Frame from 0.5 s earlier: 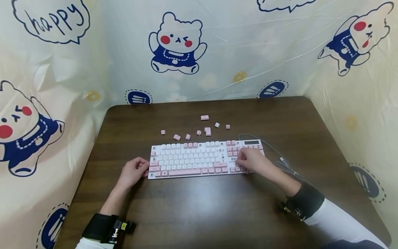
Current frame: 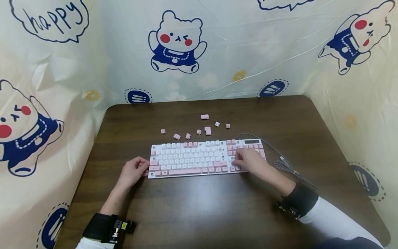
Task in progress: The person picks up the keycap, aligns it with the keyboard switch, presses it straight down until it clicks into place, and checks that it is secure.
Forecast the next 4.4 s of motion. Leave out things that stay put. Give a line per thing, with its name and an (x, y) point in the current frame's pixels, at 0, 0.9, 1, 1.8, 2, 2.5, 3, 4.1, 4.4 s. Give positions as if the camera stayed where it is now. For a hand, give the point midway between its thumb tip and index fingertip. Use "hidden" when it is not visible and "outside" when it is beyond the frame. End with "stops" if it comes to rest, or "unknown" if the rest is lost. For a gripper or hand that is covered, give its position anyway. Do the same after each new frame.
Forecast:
right hand: (229, 163) (234, 164) (235, 164) (235, 165) (235, 166) (237, 163) (239, 161) (222, 126) (221, 127)

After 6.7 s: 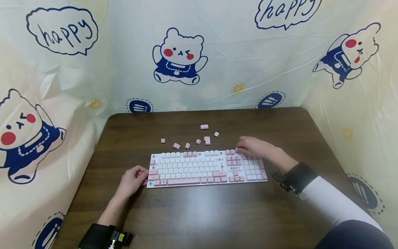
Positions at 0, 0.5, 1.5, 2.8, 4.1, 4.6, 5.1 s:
right hand: (231, 152) (231, 150) (230, 153) (230, 152) (232, 154) (231, 154) (229, 141)

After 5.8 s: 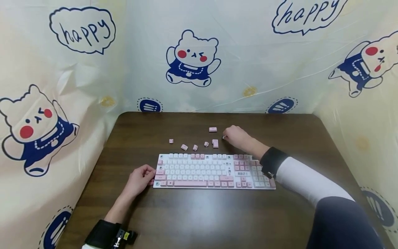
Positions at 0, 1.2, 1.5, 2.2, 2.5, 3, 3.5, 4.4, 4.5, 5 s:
small white keycap: (224, 137) (229, 150) (229, 152) (227, 155) (227, 155) (228, 156) stops
right hand: (219, 138) (224, 152) (224, 154) (222, 157) stops

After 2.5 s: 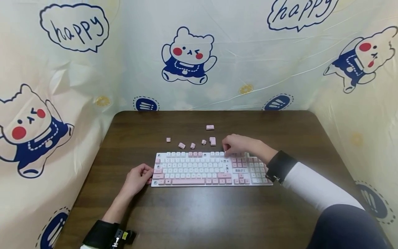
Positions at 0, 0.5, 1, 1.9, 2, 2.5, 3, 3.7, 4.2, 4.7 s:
large pink Enter keycap: (213, 141) (213, 141) (213, 141) (213, 141) (213, 141) (213, 141) (213, 141) (213, 141) (215, 141) (221, 144)
right hand: (220, 154) (220, 155) (220, 156) (220, 156) (219, 156) (219, 156) (214, 144) (206, 141) (210, 142) (217, 146)

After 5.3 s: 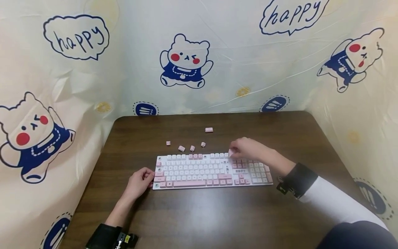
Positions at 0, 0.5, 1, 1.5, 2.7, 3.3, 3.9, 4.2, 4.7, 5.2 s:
large pink Enter keycap: (231, 153) (228, 165) (227, 167) (227, 167) (228, 165) (226, 167) stops
right hand: (224, 156) (222, 167) (220, 170) stops

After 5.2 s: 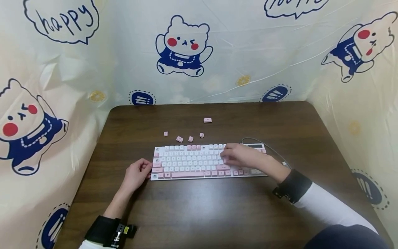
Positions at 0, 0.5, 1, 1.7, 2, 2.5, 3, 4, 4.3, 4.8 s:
right hand: (217, 161) (220, 159) (220, 160) (218, 162) (216, 163) (216, 163) (220, 164) (219, 162) (218, 159) (212, 147)

